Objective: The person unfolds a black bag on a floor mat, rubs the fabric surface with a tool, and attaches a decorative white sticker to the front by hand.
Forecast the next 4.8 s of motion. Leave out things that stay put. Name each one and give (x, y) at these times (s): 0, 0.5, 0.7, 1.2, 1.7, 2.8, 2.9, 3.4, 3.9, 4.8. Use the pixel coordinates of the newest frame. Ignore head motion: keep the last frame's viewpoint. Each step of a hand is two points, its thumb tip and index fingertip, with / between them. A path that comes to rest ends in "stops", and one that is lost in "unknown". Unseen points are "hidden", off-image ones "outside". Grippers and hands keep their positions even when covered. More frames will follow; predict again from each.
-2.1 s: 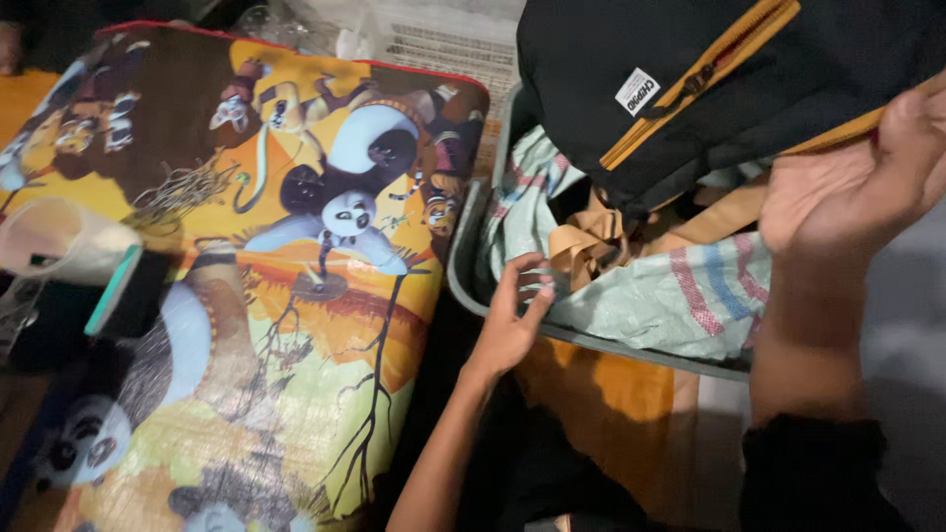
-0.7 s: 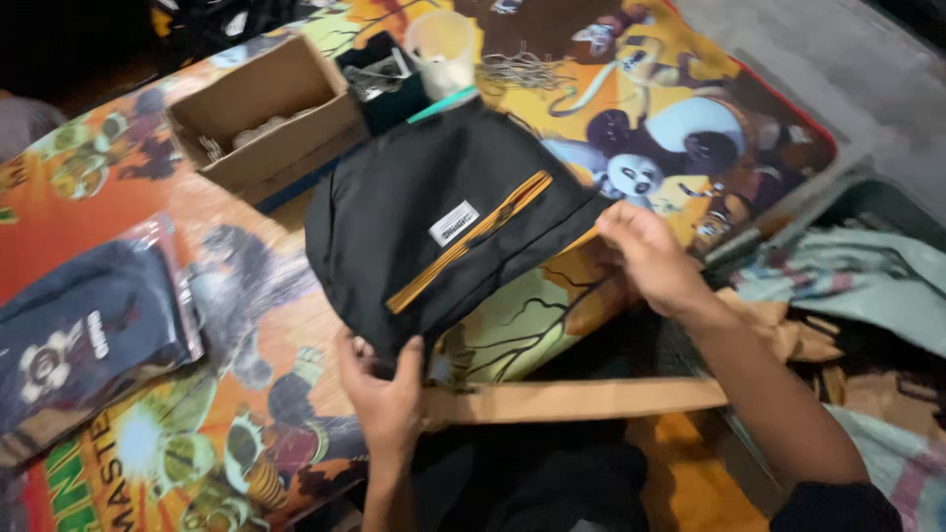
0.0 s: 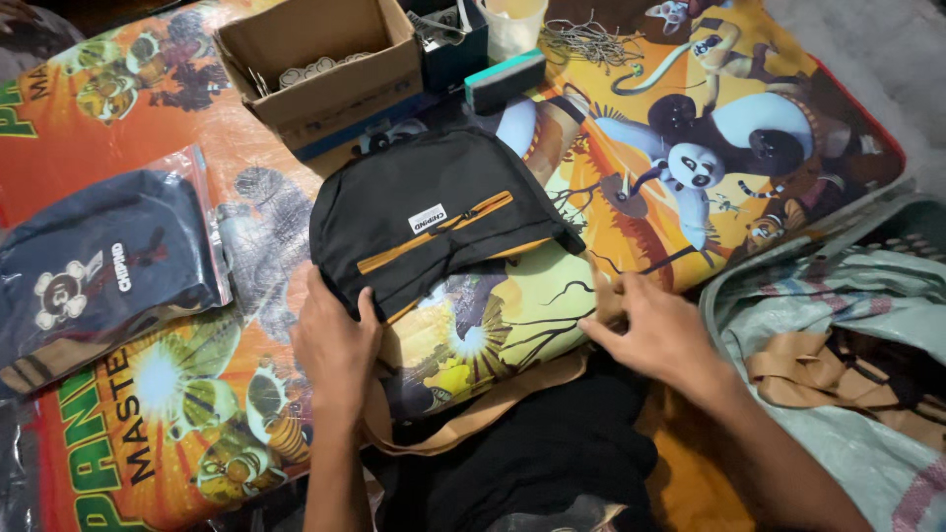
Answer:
black bag with orange zippers and tan strap: (432, 219) (418, 223) (419, 222) (412, 225) (419, 235) (428, 253) (425, 255) (426, 251) (432, 256) (437, 254)
left hand: (367, 291)/(315, 270) (546, 374)/(523, 305) (528, 355)/(514, 352) (532, 341)/(519, 358) (492, 349)/(485, 362) (462, 334)/(439, 357) (451, 351)/(425, 372) (385, 378)/(385, 333) (407, 368)/(401, 339) (432, 382)/(395, 365)
right hand: (585, 326)/(617, 296) (557, 276)/(554, 281) (554, 282)/(570, 269) (573, 313)/(557, 273) (566, 287)/(560, 233) (555, 272)/(554, 250) (554, 261)/(561, 239) (558, 256)/(563, 239) (581, 293)/(575, 249) (525, 321)/(521, 294)

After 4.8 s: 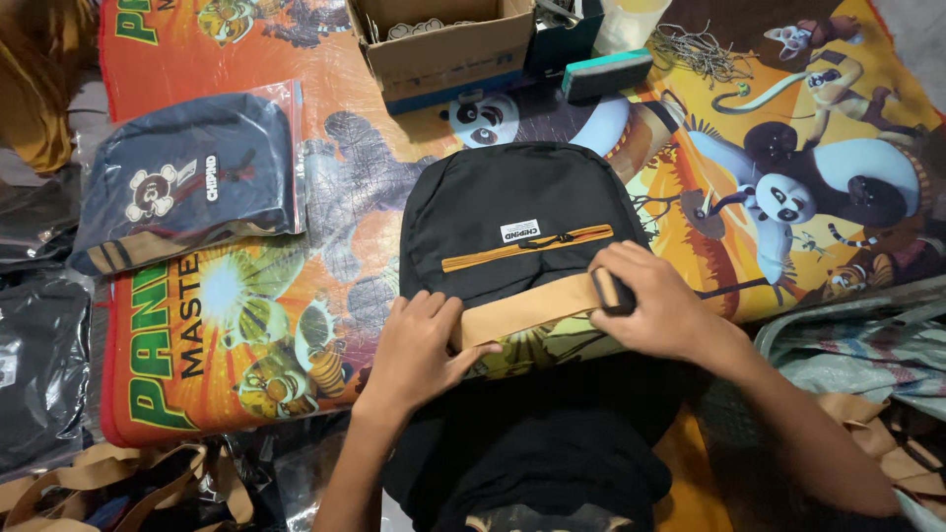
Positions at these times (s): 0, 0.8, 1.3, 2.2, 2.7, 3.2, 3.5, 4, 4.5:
black bag with orange zippers and tan strap: (519, 226) (520, 223) (545, 224) (533, 235) (533, 226) (538, 215) (542, 212) (544, 215) (545, 221)
left hand: (488, 349)/(456, 324) (472, 334)/(469, 294) (461, 280)/(456, 277) (462, 331)/(449, 291) (452, 344)/(464, 296) (456, 323)/(463, 291) (457, 311)/(472, 293) (474, 319)/(459, 304) (468, 317)/(459, 305)
right hand: (591, 310)/(593, 283) (565, 294)/(581, 275) (539, 333)/(542, 320) (543, 284)/(564, 274) (533, 259)/(538, 247) (526, 260)/(547, 263) (538, 260)/(554, 263) (559, 275)/(570, 278) (579, 298)/(585, 302)

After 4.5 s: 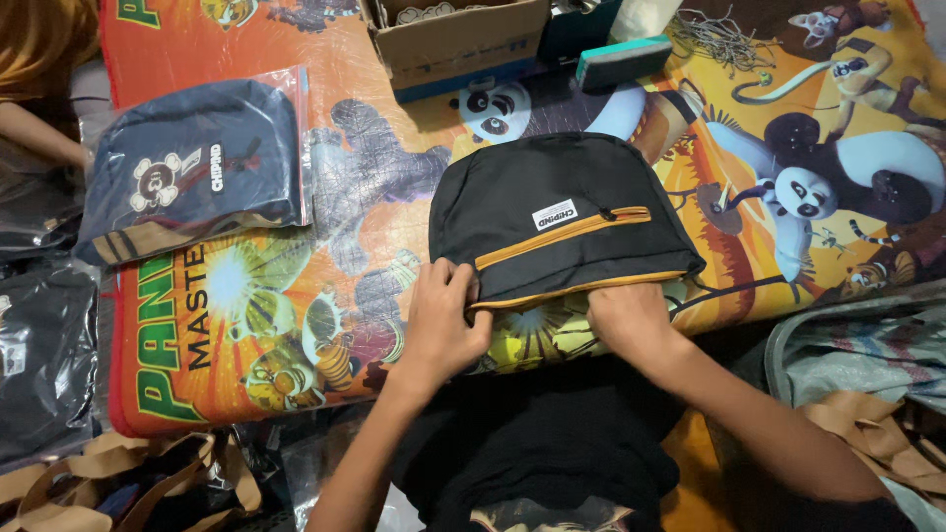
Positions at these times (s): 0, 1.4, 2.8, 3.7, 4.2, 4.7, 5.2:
black bag with orange zippers and tan strap: (559, 216) (555, 224) (553, 229) (541, 246) (538, 253) (545, 260) (540, 253)
left hand: (478, 314)/(469, 301) (465, 309)/(464, 292) (516, 250)/(503, 200) (460, 252)/(482, 192) (460, 220)/(442, 196) (468, 204)/(455, 196) (446, 192)/(443, 189)
right hand: (590, 294)/(596, 298) (676, 285)/(677, 256) (546, 281)/(548, 208) (536, 95)/(528, 82) (536, 153)/(531, 153) (530, 166)/(525, 150) (531, 168)/(538, 184)

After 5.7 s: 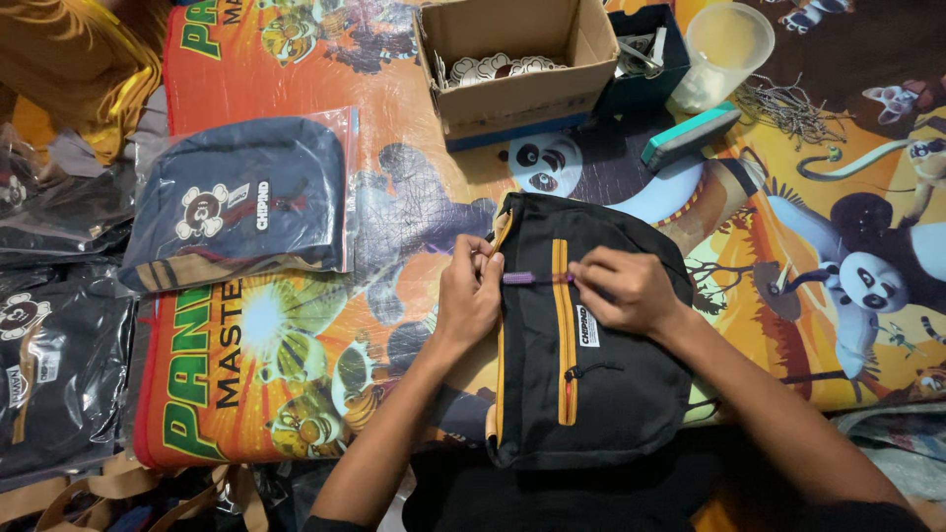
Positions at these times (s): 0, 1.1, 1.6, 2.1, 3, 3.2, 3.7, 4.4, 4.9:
purple toothbrush: (556, 278) (560, 329) (558, 364) (566, 419) (617, 441) (723, 434) (732, 395) (690, 297) (675, 265)
left hand: (494, 256)/(489, 255) (501, 291)/(503, 260) (491, 334)/(490, 303) (490, 328)/(487, 310) (573, 372)/(604, 338) (577, 375)/(607, 339) (583, 375)/(615, 341) (602, 366)/(634, 323) (605, 365)/(633, 322)
right hand: (573, 280)/(584, 286) (581, 328)/(592, 336) (582, 359)/(591, 372) (584, 408)/(580, 403) (644, 454)/(645, 449) (759, 443)/(770, 452) (755, 421)/(762, 423) (712, 318)/(715, 303) (694, 290)/(694, 276)

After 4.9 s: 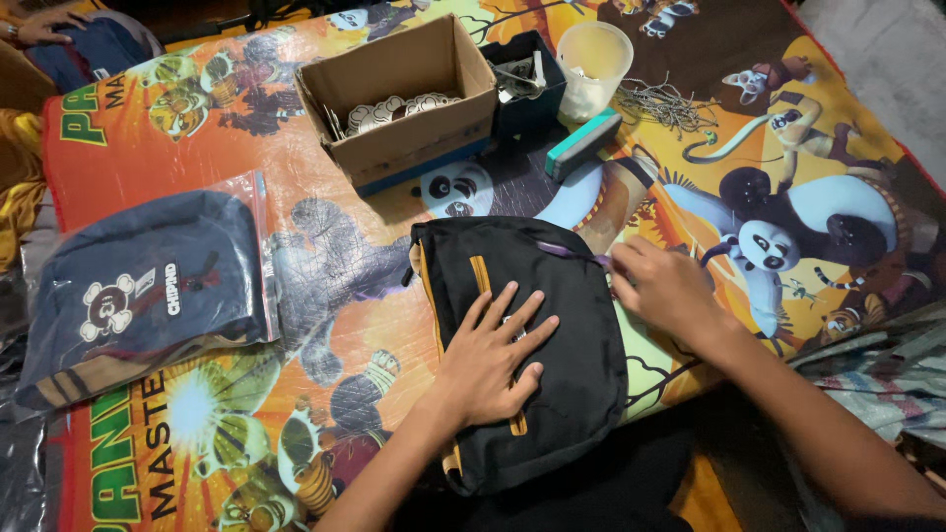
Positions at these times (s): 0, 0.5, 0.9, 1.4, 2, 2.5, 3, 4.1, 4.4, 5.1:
purple toothbrush: (591, 259) (532, 246) (591, 257) (546, 233) (701, 325) (657, 275) (516, 225) (699, 408) (649, 412) (589, 341)
left hand: (539, 370)/(558, 323) (540, 375)/(558, 329) (539, 371)/(558, 325) (539, 371)/(558, 324) (543, 312)/(536, 304) (519, 262)/(532, 226) (522, 264)/(528, 233) (590, 330)/(611, 322) (612, 335)/(591, 328) (570, 301)/(550, 286)
right hand: (613, 278)/(610, 265) (555, 259)/(545, 246) (615, 272)/(622, 264) (569, 241)/(576, 237) (719, 340)/(726, 340) (675, 289)/(680, 286) (534, 226)/(541, 219) (717, 437)/(720, 433) (666, 442)/(668, 439) (575, 372)/(582, 375)

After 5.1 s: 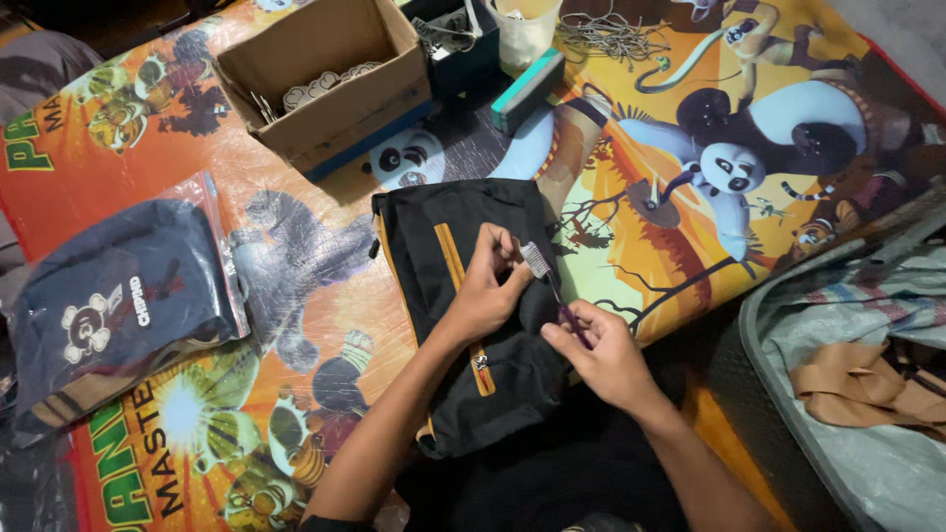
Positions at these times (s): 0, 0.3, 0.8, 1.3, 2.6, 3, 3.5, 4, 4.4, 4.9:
purple toothbrush: (557, 297) (594, 295) (591, 268) (610, 282) (602, 348) (538, 319) (472, 292) (477, 246) (620, 302) (609, 260)
left hand: (531, 260)/(509, 247) (535, 261)/(515, 253) (553, 271)/(527, 251) (545, 272)/(561, 253) (501, 354)/(482, 301) (447, 327)/(445, 283) (411, 316)/(392, 281) (411, 329)/(423, 288) (419, 333)/(435, 292) (406, 334)/(418, 291)
right hand: (547, 330)/(555, 331) (585, 323)/(592, 330) (577, 295)/(593, 306) (633, 304)/(632, 293) (629, 364)/(622, 350) (579, 337)/(560, 323) (506, 287)/(487, 275) (513, 258)/(497, 239) (659, 319)/(658, 297) (569, 287)/(591, 283)

